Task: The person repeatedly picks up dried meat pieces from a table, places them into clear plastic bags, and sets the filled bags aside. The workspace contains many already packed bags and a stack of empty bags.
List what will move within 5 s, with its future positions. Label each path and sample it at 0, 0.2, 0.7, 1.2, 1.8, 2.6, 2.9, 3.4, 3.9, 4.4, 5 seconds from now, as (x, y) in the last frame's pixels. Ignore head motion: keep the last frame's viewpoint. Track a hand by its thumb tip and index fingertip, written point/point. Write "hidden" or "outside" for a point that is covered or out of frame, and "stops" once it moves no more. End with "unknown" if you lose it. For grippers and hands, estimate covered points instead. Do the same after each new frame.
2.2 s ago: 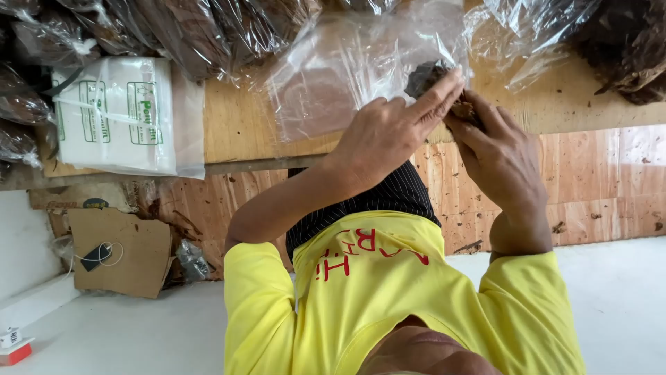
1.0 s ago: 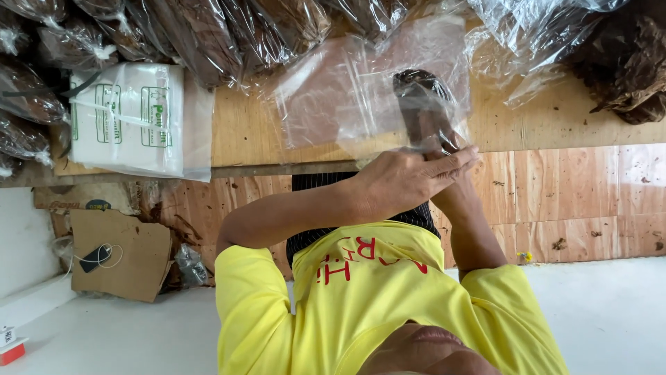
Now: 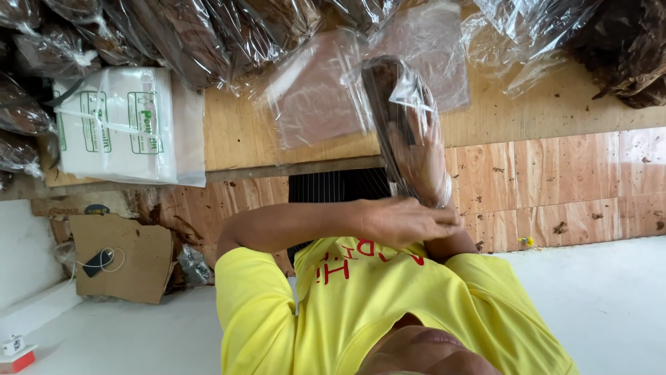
dried brown-green rolled piece: (395, 112) (423, 104) (401, 108) (395, 109) (371, 104) (341, 83) (340, 92) (265, 60) (276, 42) (346, 18) (460, 113)
clear plastic bag: (402, 125) (429, 119) (414, 129) (405, 125) (386, 124) (358, 97) (359, 103) (293, 73) (291, 54) (345, 22) (454, 120)
left hand: (412, 225)/(458, 231) (417, 246)/(471, 247) (375, 79)/(369, 75) (392, 88)/(391, 80) (370, 80)/(375, 76) (363, 109)/(373, 118) (370, 117)/(383, 137) (299, 82)/(317, 89) (310, 61)/(334, 53) (363, 69)/(361, 72) (437, 139)/(451, 121)
right hand: (398, 125)/(410, 95) (421, 117)/(440, 85) (401, 127)/(412, 89) (399, 121)/(412, 85) (367, 136)/(385, 91) (385, 129)/(389, 98) (372, 130)/(385, 97) (351, 148)/(395, 72) (409, 116)/(473, 44) (402, 147)/(429, 75) (510, 82)/(510, 71)

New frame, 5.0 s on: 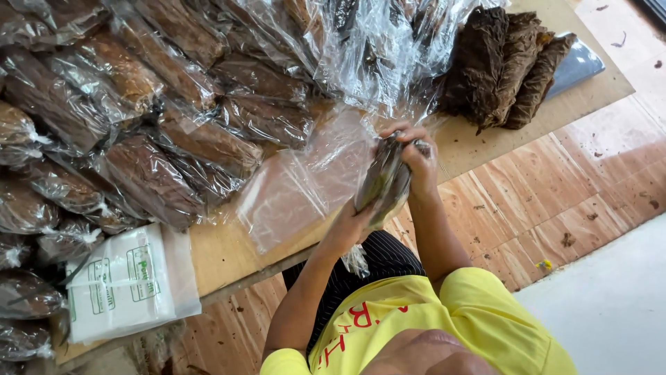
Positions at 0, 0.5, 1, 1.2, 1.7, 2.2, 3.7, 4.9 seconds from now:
dried brown-green rolled piece: (383, 179) (392, 152) (405, 144) (378, 130) (401, 89) hidden hidden hidden
clear plastic bag: (381, 185) (390, 156) (405, 144) (380, 130) (401, 94) hidden hidden hidden
left hand: (377, 203)/(384, 186) (382, 195)/(382, 172) (374, 196)/(378, 201) (367, 189)/(373, 202) (378, 186)/(371, 191) (355, 184)/(361, 192) (324, 186)/(301, 164) (289, 193)/(280, 180)
right hand: (401, 148)/(400, 142) (365, 163)/(377, 147) (380, 149)/(397, 126) (405, 149)/(466, 106) (384, 155)/(366, 149) outside (335, 215)/(349, 169) (352, 162)/(358, 148)

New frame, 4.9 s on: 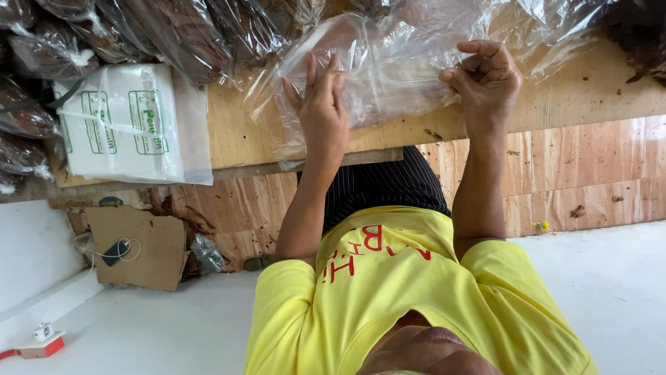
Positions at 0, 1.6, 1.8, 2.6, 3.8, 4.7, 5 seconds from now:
clear plastic bag: (401, 78) hidden (425, 201) (409, 195) (401, 204) (413, 190) (393, 202)
left hand: (342, 82)/(338, 60) (420, 113)/(416, 75) (382, 138)/(415, 100) (423, 173)/(435, 148) (409, 178)/(402, 175) (381, 164)/(386, 176) (388, 136)/(394, 147)

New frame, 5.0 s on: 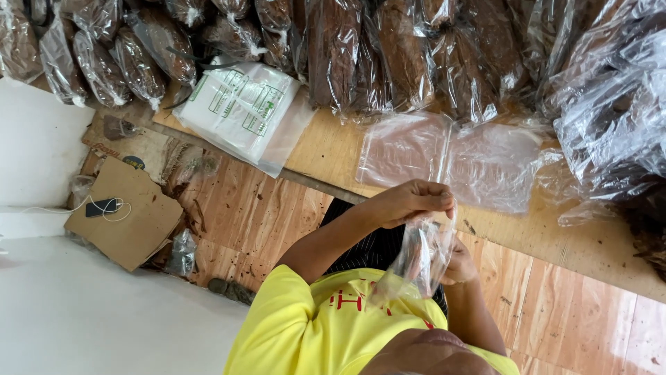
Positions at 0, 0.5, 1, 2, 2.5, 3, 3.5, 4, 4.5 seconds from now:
clear plastic bag: (418, 260) (497, 228) (464, 229) (420, 131) (420, 131) (406, 140) (385, 129) (374, 128) (374, 136)
dried dark brown rolled piece: (647, 221) (647, 221) (647, 221) hidden hidden (645, 248) (501, 208) (445, 198) (440, 201)
left hand: (450, 197)/(450, 208) (464, 240)/(465, 253) (461, 193)/(471, 143) (327, 113)/(318, 90) (498, 194)/(504, 171) (457, 162)/(464, 168) (427, 162)/(451, 137) (407, 173)/(449, 138) (418, 181)/(453, 169)
right hand: (457, 215)/(440, 214) (510, 174)/(550, 159) (439, 224)/(463, 186) unknown

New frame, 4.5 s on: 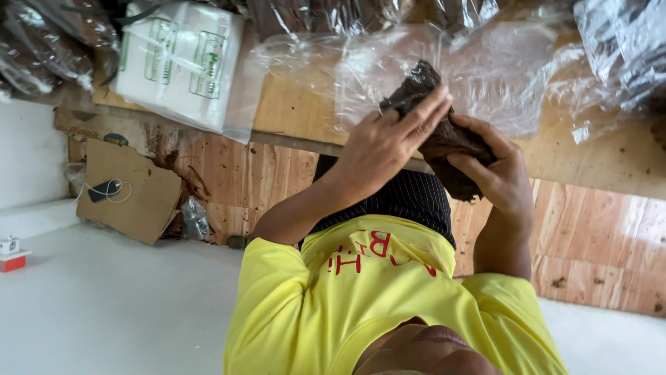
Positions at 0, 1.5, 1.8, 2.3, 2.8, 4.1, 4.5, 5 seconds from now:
clear plastic bag: (349, 73) (386, 81) (430, 121) (435, 115) (422, 116) (431, 66) stops
dried dark brown rolled piece: (439, 133) (410, 119) (422, 110) (430, 94) (411, 105) (406, 54) (408, 51) (412, 53)
left hand: (409, 120)/(448, 101) (414, 189)/(447, 187) (431, 229)/(466, 239) (407, 127)/(378, 90) (363, 81)/(389, 66) (408, 59)/(412, 56) (414, 59)/(417, 55) (436, 77)/(434, 60)
right hand: (453, 157)/(456, 119) (432, 149)/(433, 124) (442, 140)/(440, 122) (453, 127)/(443, 109) (437, 138)/(446, 105) (460, 110)/(485, 82) (468, 109)/(474, 85) (467, 100)/(484, 83)

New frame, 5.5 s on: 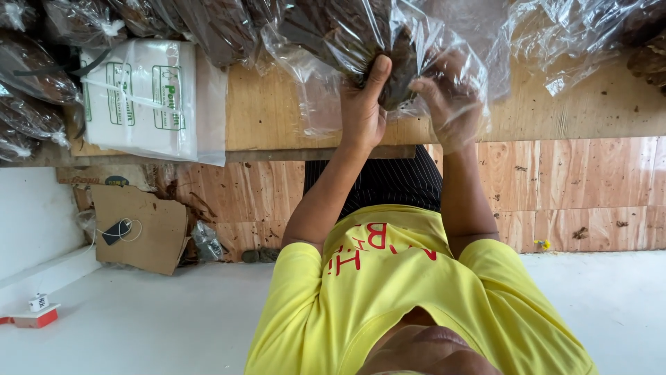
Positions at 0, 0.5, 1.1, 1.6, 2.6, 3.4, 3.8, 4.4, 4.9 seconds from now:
clear plastic bag: (380, 52) (357, 47) (382, 40) (372, 12) (545, 144) (605, 31) outside hidden hidden
dried dark brown rolled piece: (352, 42) (326, 33) (372, 33) (371, 5) (545, 144) (601, 30) outside hidden hidden
left hand: (385, 64)/(381, 43) (367, 43)/(359, 32) (416, 65)/(407, 42) (415, 51)/(404, 49) (461, 172)/(468, 179) (493, 127)/(487, 121) (481, 90)/(490, 86) (478, 93)/(481, 90) (471, 101)/(468, 99)
right hand: (417, 81)/(427, 74) (421, 90)/(446, 38) (438, 123)/(520, 35) (411, 147)/(408, 102) (629, 106)/(639, 103) (507, 101)/(628, 49) outside outside (445, 10)/outside

